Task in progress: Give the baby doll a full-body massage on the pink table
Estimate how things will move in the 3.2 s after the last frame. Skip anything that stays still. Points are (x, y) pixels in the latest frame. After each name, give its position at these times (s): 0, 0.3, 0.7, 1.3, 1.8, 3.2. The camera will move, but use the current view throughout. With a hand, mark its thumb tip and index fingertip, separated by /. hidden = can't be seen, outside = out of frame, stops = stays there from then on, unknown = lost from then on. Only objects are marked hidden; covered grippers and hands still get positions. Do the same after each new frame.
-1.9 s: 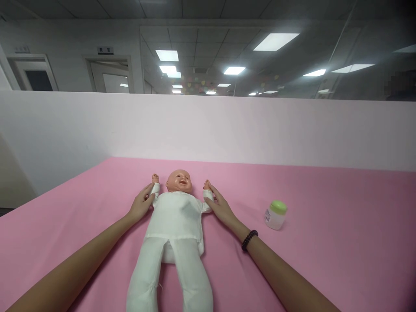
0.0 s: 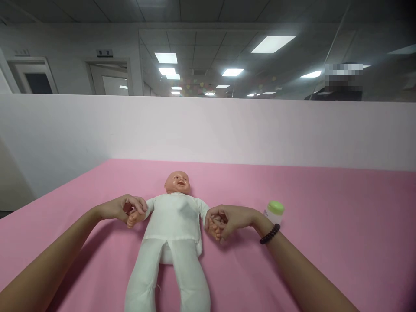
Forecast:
left hand: (132, 225)/(142, 217) (135, 236)/(147, 235) (137, 218)/(147, 210) (146, 183)/(142, 183) (154, 187)/(152, 191) (122, 197)/(112, 192)
right hand: (224, 245)/(211, 230) (222, 256)/(209, 242) (218, 231)/(208, 219) (214, 185)/(209, 187) (206, 188)/(208, 192) (232, 199)/(237, 194)

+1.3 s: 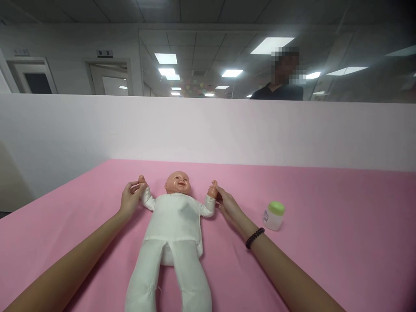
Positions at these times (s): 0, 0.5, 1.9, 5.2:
left hand: (146, 184)/(142, 183) (153, 187)/(152, 191) (122, 197)/(112, 192) unknown
right hand: (214, 185)/(209, 188) (206, 188)/(208, 193) (232, 200)/(236, 195) (224, 197)/(223, 197)

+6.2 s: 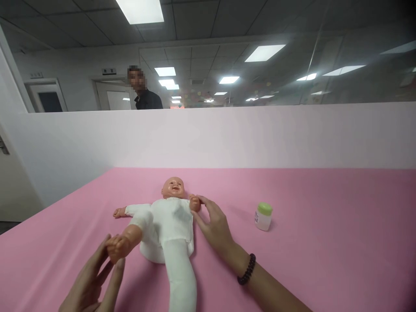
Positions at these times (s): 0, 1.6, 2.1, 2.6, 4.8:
right hand: (195, 210)/(196, 197) (219, 205)/(221, 203) (222, 204)/(224, 202) (197, 208)/(200, 194) (207, 199)/(210, 187)

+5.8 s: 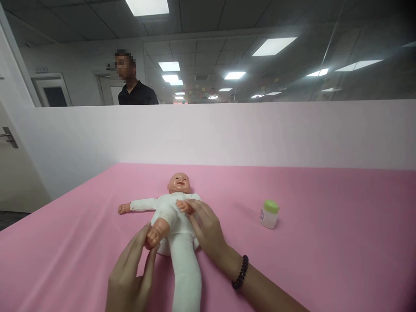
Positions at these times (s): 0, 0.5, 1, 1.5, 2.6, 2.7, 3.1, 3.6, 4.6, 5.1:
right hand: (193, 213)/(185, 202) (224, 190)/(225, 187) (227, 205)/(229, 197) (198, 204)/(197, 191) (227, 198)/(228, 192) unknown

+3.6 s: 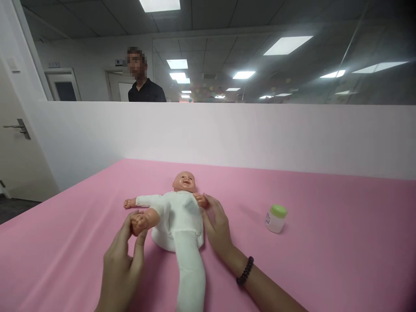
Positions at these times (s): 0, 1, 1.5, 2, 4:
right hand: (204, 208)/(203, 196) (233, 196)/(234, 192) unknown

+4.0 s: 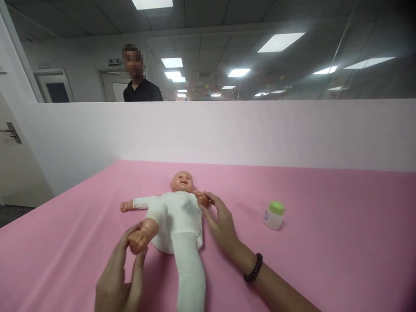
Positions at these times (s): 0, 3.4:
left hand: (141, 251)/(136, 232) (163, 199)/(163, 190)
right hand: (203, 206)/(203, 194) (200, 263)/(208, 240)

